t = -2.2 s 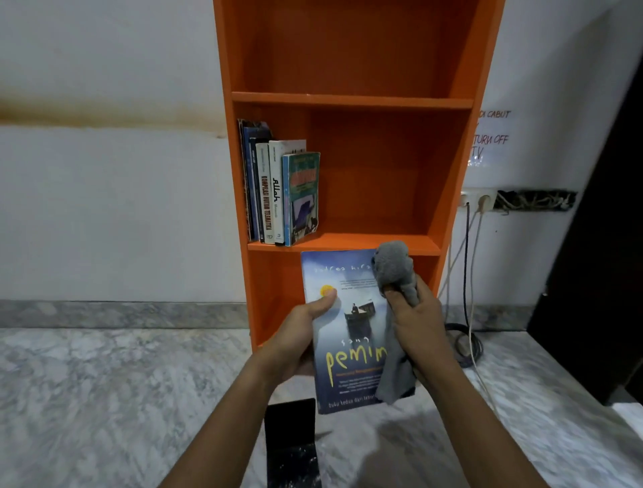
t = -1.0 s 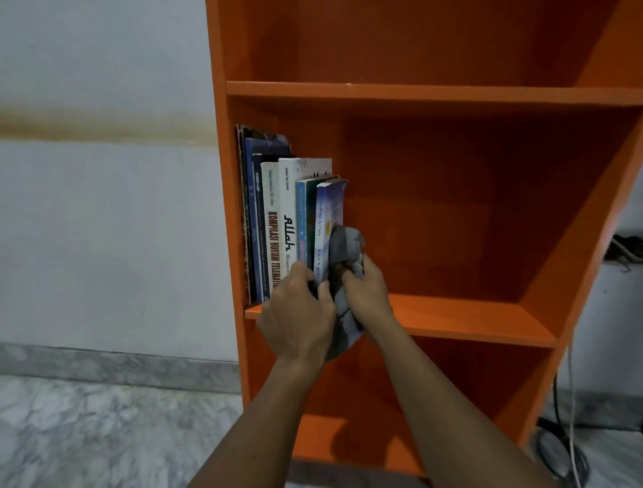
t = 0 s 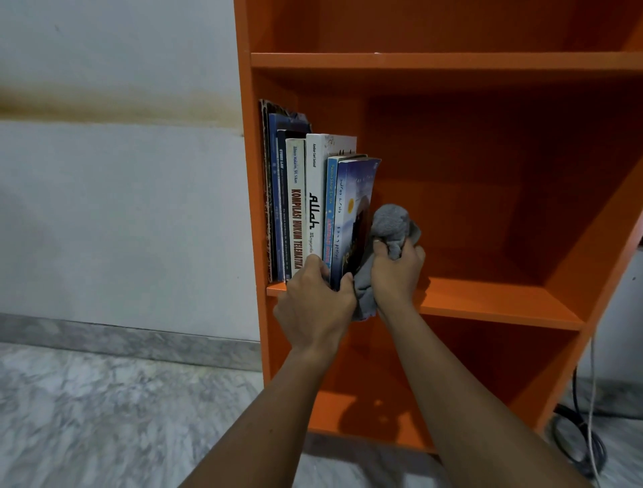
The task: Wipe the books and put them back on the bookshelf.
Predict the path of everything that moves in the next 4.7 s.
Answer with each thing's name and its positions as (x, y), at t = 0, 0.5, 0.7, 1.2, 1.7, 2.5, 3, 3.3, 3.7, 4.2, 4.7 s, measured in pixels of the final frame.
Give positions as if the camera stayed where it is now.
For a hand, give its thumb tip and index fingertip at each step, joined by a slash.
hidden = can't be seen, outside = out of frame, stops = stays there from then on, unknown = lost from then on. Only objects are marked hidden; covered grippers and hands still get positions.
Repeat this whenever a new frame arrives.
gray cloth with purple edge: (382, 252) (402, 340) (410, 470) outside outside (426, 471) (430, 480) outside outside (399, 448) outside
black metal bookend: outside outside outside outside outside outside (362, 480) (397, 462) (366, 420) (433, 474) (366, 425)
left hand: (349, 269)/(329, 275) (333, 453)/(324, 453) outside outside outside (380, 443)/outside (347, 400)/(388, 442) (367, 410)/(391, 481) (320, 375)/(343, 414) (400, 426)/(434, 467) (330, 382)/(346, 398)
right hand: (376, 240)/(385, 234) (411, 324)/(410, 327) (429, 444)/(433, 406) outside outside/(524, 467) outside/(401, 476) outside/(426, 443) (374, 465)/(358, 430) outside/(316, 447) (390, 437)/(378, 401) (347, 481)/outside

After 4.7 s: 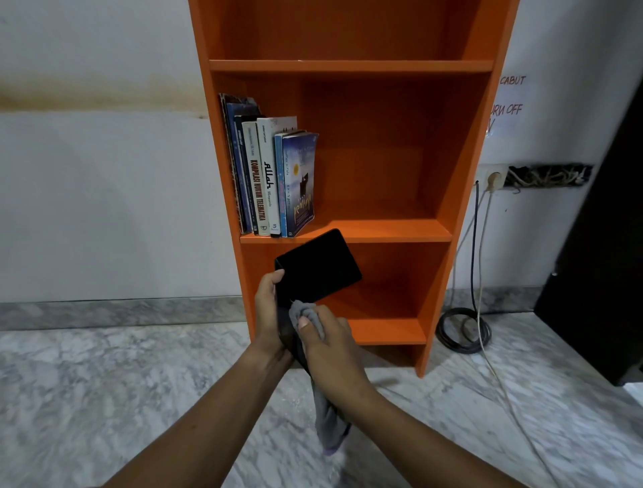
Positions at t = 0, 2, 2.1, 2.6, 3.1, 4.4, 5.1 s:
gray cloth with purple edge: (316, 362) (369, 318) (376, 304) (308, 321) (324, 314) (298, 274) (324, 344)
black metal bookend: (306, 279) (319, 284) (322, 282) (270, 318) (285, 329) (286, 307) (292, 298)
left hand: (289, 270)/(298, 277) (287, 259)/(285, 266) (283, 254)/(268, 244) (301, 264)/(292, 242) (304, 264)/(305, 252) (292, 252)/(322, 256) (224, 241)/(284, 238)
right hand: (302, 317)/(298, 329) (365, 262)/(379, 282) (371, 255)/(384, 276) (295, 326)/(294, 291) (304, 289)/(304, 258) (295, 271)/(283, 251) (332, 270)/(319, 276)

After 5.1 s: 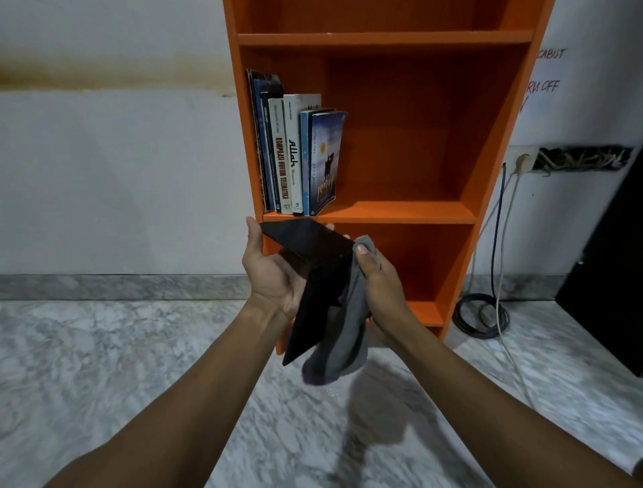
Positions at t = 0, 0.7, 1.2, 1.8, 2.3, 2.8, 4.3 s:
gray cloth with purple edge: (347, 317) (334, 267) (379, 361) (407, 375) (394, 387) (408, 437) outside
black metal bookend: (316, 272) (320, 241) (365, 273) (367, 288) (367, 298) (344, 362) (335, 457)
left hand: (254, 214)/(310, 214) (293, 230)/(316, 232) (370, 303)/(361, 318) (349, 332)/(366, 310) (333, 331)/(332, 303) (320, 384)/(323, 372) (294, 484)/(297, 487)
right hand: (356, 246)/(343, 252) (333, 278)/(324, 252) (387, 261)/(366, 280) (401, 312)/(398, 315) (394, 323)/(395, 326) (377, 368)/(374, 356) (364, 437)/(380, 428)

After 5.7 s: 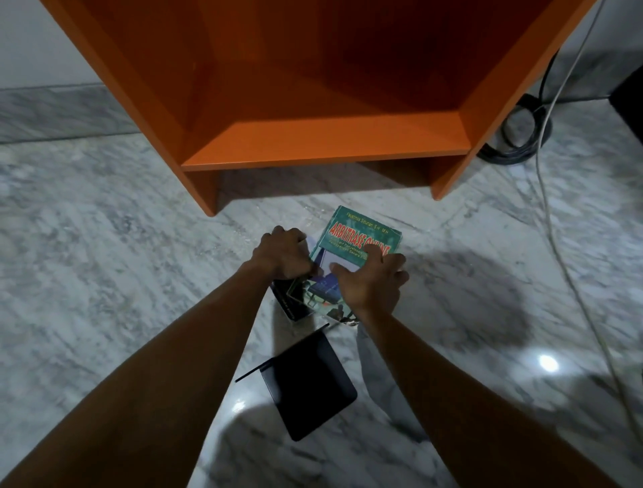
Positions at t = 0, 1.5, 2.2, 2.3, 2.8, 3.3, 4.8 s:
green paperback book: (346, 264) hidden hidden hidden hidden hidden outside

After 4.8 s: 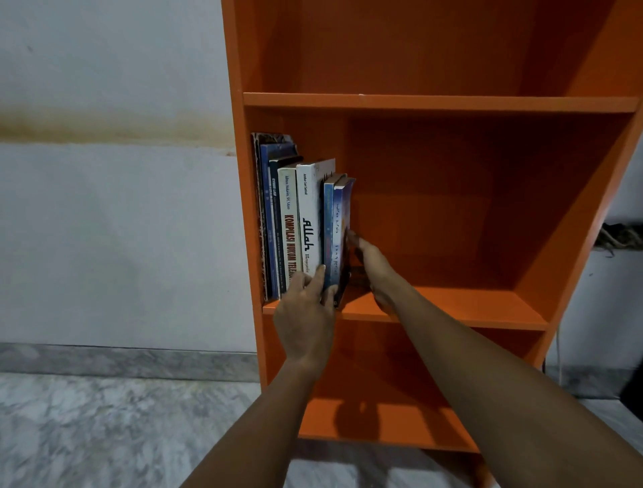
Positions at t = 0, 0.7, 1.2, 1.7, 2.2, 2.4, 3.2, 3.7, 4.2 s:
gray cloth with purple edge: hidden hidden hidden hidden outside outside outside outside (438, 469)
left hand: (334, 287)/(320, 265) (332, 292)/(309, 273) (332, 294)/(308, 280) (329, 304)/(306, 291) outside outside outside (316, 475)/(328, 442) (323, 421)/(329, 463)
right hand: (348, 227)/(335, 239) (336, 233)/(328, 252) (340, 232)/(337, 241) (341, 245)/(356, 243) outside outside outside outside (433, 413)/(416, 379)

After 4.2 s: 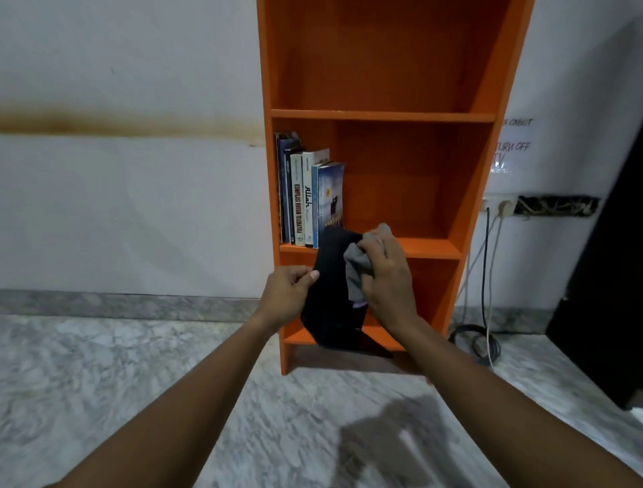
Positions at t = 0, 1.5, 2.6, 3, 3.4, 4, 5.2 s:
gray cloth with purple edge: (359, 267) (347, 258) (365, 258) (345, 265) (290, 291) (296, 233) (309, 274)
black metal bookend: (335, 292) (304, 261) (324, 271) (314, 278) (266, 250) (290, 275) (294, 245)
left hand: (317, 269)/(319, 290) (309, 231)/(276, 249) (298, 257)/(305, 251) (312, 250)/(304, 245) (261, 219)/(285, 230) (273, 221)/(301, 228) (306, 211)/(306, 219)
right hand: (367, 268)/(359, 251) (336, 253)/(338, 237) (367, 236)/(366, 238) (329, 260)/(327, 246) (292, 281)/(291, 258) (281, 239)/(281, 219) (309, 251)/(302, 252)

